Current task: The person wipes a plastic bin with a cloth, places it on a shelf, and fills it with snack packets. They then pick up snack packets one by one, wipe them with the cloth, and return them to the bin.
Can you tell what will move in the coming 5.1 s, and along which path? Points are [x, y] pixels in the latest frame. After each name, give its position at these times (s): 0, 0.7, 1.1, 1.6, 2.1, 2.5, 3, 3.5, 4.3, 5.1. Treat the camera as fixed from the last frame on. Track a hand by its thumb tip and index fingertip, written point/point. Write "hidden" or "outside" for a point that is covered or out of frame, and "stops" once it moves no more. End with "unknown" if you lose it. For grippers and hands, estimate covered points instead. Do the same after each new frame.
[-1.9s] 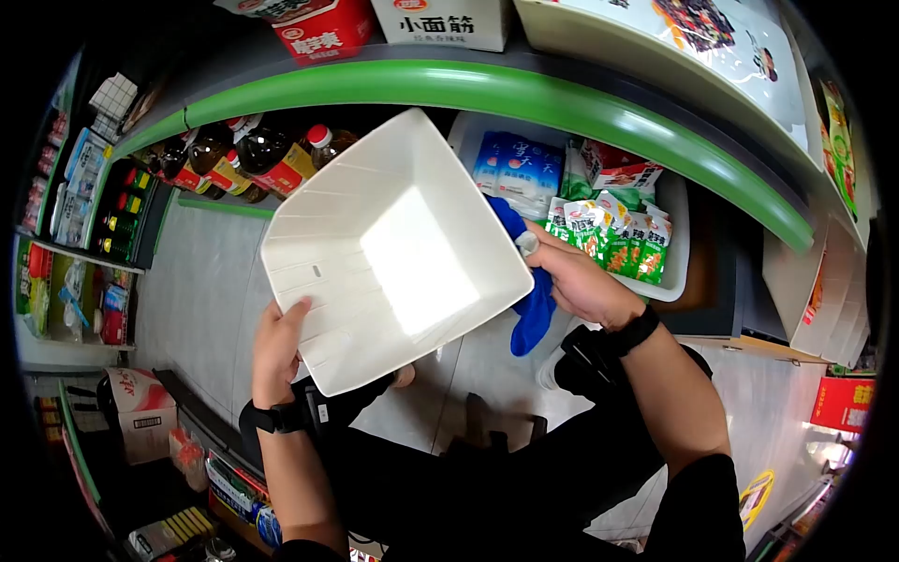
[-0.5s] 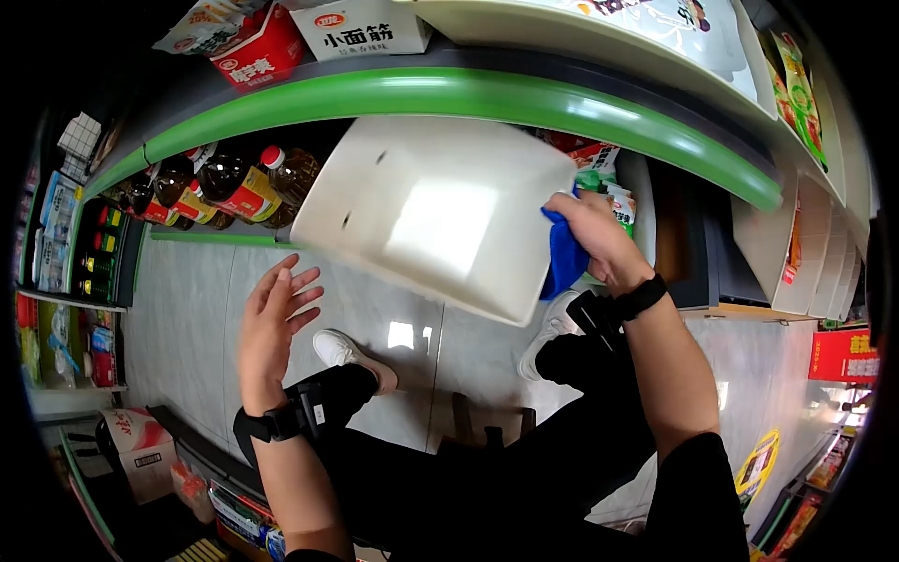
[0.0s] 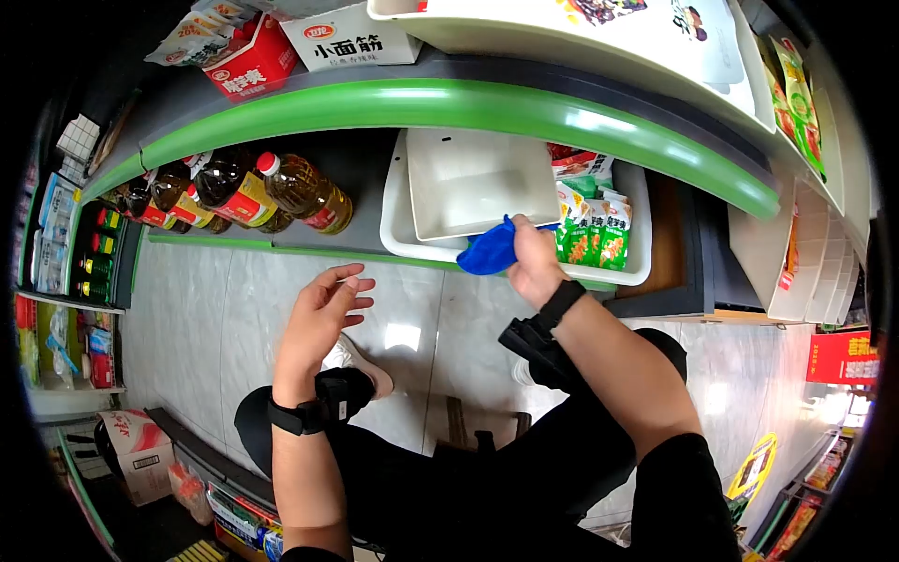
small cream plastic bin: [480, 183] [454, 178] [454, 178] [458, 190] stops
blue cloth: [490, 249] [461, 252] [502, 255] [523, 226] [523, 220] [530, 235] [545, 263] [561, 301] [620, 275] [627, 257]
left hand: [353, 278]/[362, 270] [392, 280]/[392, 270] [391, 286]/[391, 272] [397, 285]/[394, 273] [398, 249]/[385, 236] [432, 232]/[417, 214] [505, 257]/[496, 242] [515, 297]/[509, 281] [526, 311]/[529, 304] [528, 296]/[527, 291]
right hand: [513, 214]/[506, 214] [473, 210]/[456, 228] [500, 216]/[504, 231] [510, 211]/[539, 202] [503, 202]/[538, 198] [517, 219]/[530, 206] [539, 244]/[533, 236] [571, 276]/[564, 266] [640, 269]/[643, 275] [583, 150]/[588, 151]

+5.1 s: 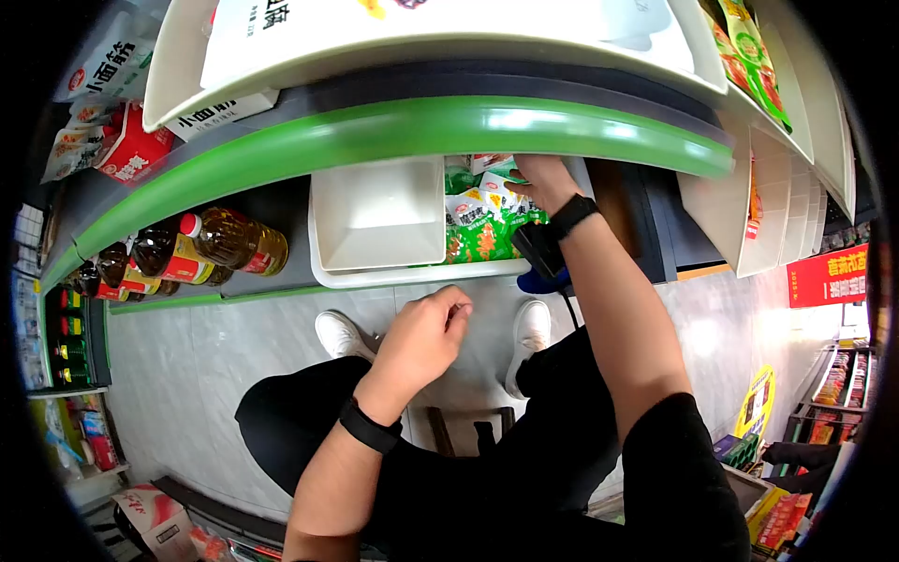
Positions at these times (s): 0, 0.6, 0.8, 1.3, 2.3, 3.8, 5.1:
stack of red snack packets: [494, 164] [508, 185] [514, 194] [529, 218] [450, 243] [366, 207] [354, 198]
left hand: [464, 314]/[463, 306] [462, 305]/[457, 298] [450, 301]/[446, 294] [425, 296]/[421, 287] [400, 267]/[402, 246] [319, 257]/[326, 244] [410, 278]/[398, 255]
right hand: [500, 139]/[507, 137] [483, 131]/[483, 133] [494, 128]/[492, 129] [554, 222]/[540, 222] [506, 254]/[488, 236] [393, 180]/[389, 170] [369, 198]/[372, 177]

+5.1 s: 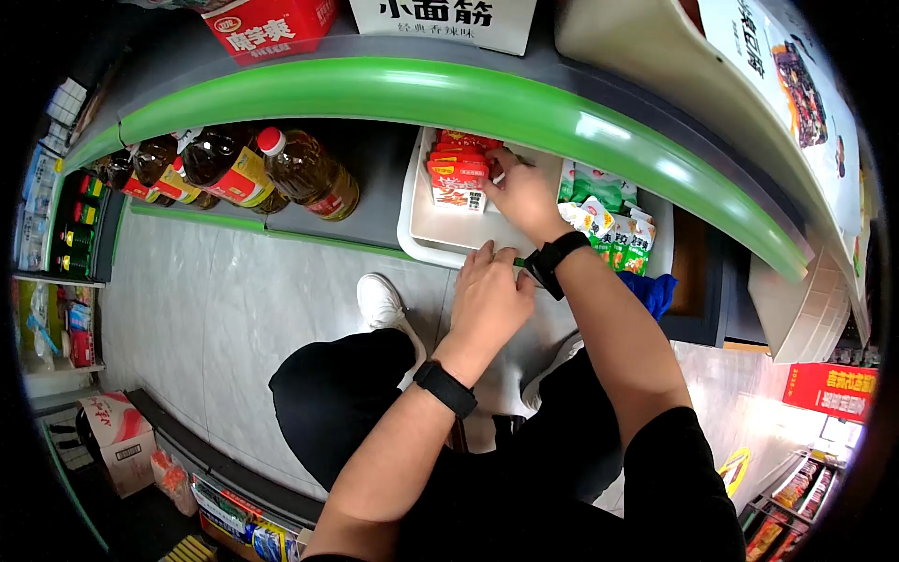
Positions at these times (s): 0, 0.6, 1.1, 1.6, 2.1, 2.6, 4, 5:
small bunch of red-and-white snack packets: [458, 183] [457, 179] [548, 231] [598, 276] [596, 263] [598, 268] [646, 310] [633, 313]
left hand: [519, 276]/[508, 249] [514, 277]/[507, 256] [513, 238]/[496, 220] [580, 284]/[578, 273] [570, 267]/[567, 254] [570, 274]/[567, 258] [648, 324]/[649, 302] [631, 303]/[628, 282]
right hand: [486, 179]/[493, 159] [484, 168]/[486, 153] [604, 208]/[596, 200] [623, 286]/[624, 249] [633, 268]/[613, 252] [641, 271]/[617, 251] [659, 304]/[643, 296] [654, 316]/[645, 290]

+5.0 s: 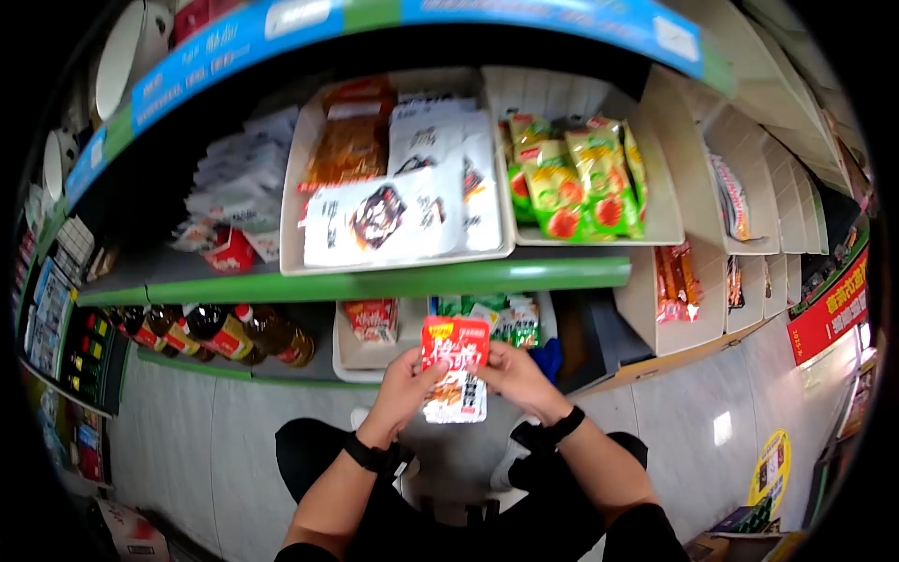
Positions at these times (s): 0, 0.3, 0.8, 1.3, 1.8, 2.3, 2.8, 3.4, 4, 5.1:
small bunch of red-and-white snack packets: [455, 370] [447, 370] [458, 378] [476, 390] [458, 376] [443, 375] [465, 379] [451, 381] [499, 331] [505, 370]
left hand: [445, 363]/[448, 352] [437, 367]/[440, 354] [435, 365]/[448, 362] [456, 378]/[466, 370] [445, 370]/[448, 359] [425, 361]/[430, 357] [443, 363]/[450, 359] [437, 371]/[442, 366] [443, 379]/[446, 377] [497, 382]/[501, 366]
right hand: [470, 367]/[462, 353] [462, 367]/[458, 352] [478, 372]/[470, 361] [500, 386]/[490, 374] [478, 372]/[470, 361] [456, 365]/[450, 352] [493, 360]/[479, 362] [461, 379]/[458, 371] [508, 328]/[508, 326] [517, 374]/[513, 366]

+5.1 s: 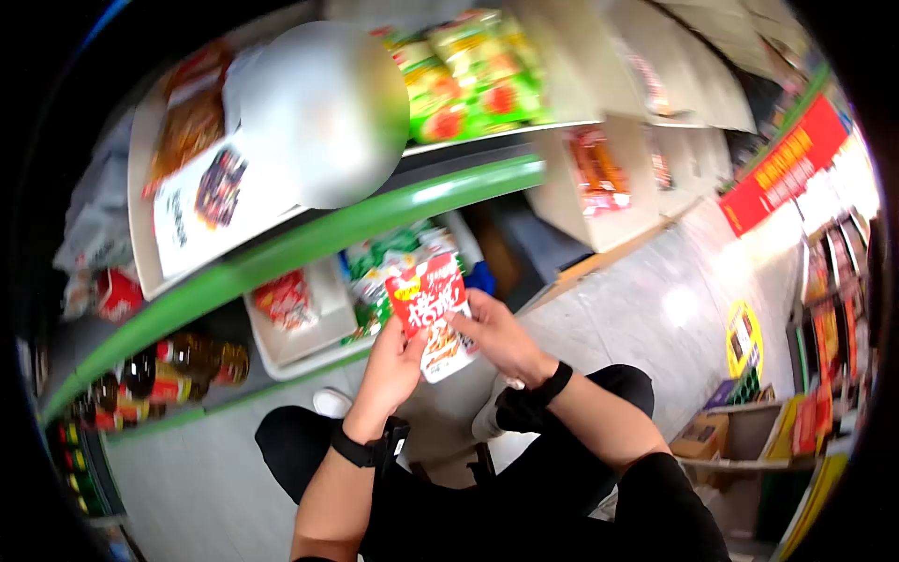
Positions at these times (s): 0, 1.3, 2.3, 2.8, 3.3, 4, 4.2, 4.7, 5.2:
small bunch of red-and-white snack packets: [433, 315] [655, 288] [838, 204] [841, 140] hidden hidden hidden hidden hidden
left hand: [429, 331]/[427, 312] [656, 308]/[649, 294] [844, 190]/[829, 184] [836, 126]/[824, 118] unknown
right hand: [447, 315]/[441, 307] [678, 294]/[668, 289] [839, 218]/[829, 213] [841, 142]/[830, 138] unknown

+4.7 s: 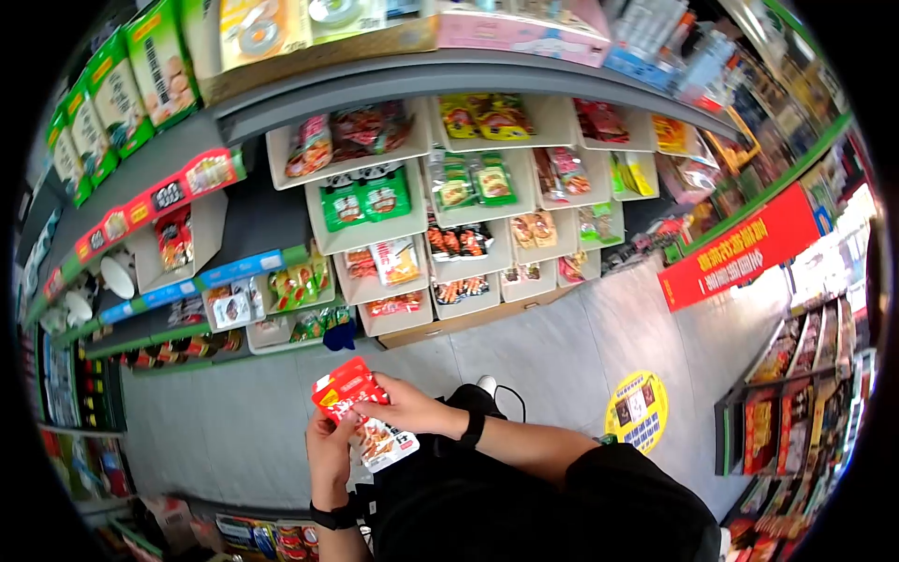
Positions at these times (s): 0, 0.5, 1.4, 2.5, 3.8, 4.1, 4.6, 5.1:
small bunch of red-and-white snack packets: [364, 413] [454, 366] [508, 336] [451, 375] [441, 382] [410, 408] [366, 432] [344, 434]
clear packets of pink-red snacks: [569, 171] [569, 171] [569, 175] [580, 170] [515, 214] [379, 141] [347, 132] [365, 129]
left hand: [354, 412]/[348, 397] [445, 362]/[436, 345] [502, 327]/[492, 316] [443, 369]/[436, 355] [435, 373]/[427, 360] [403, 400]/[395, 387] [357, 427]/[350, 415] [336, 429]/[331, 417]
right hand: [358, 407]/[355, 389] [494, 324]/[487, 324] [572, 185]/[581, 172] [602, 186]/[600, 172] [548, 248]/[554, 240] [445, 179]/[444, 168] [370, 147]/[376, 139] [395, 379]/[400, 367]

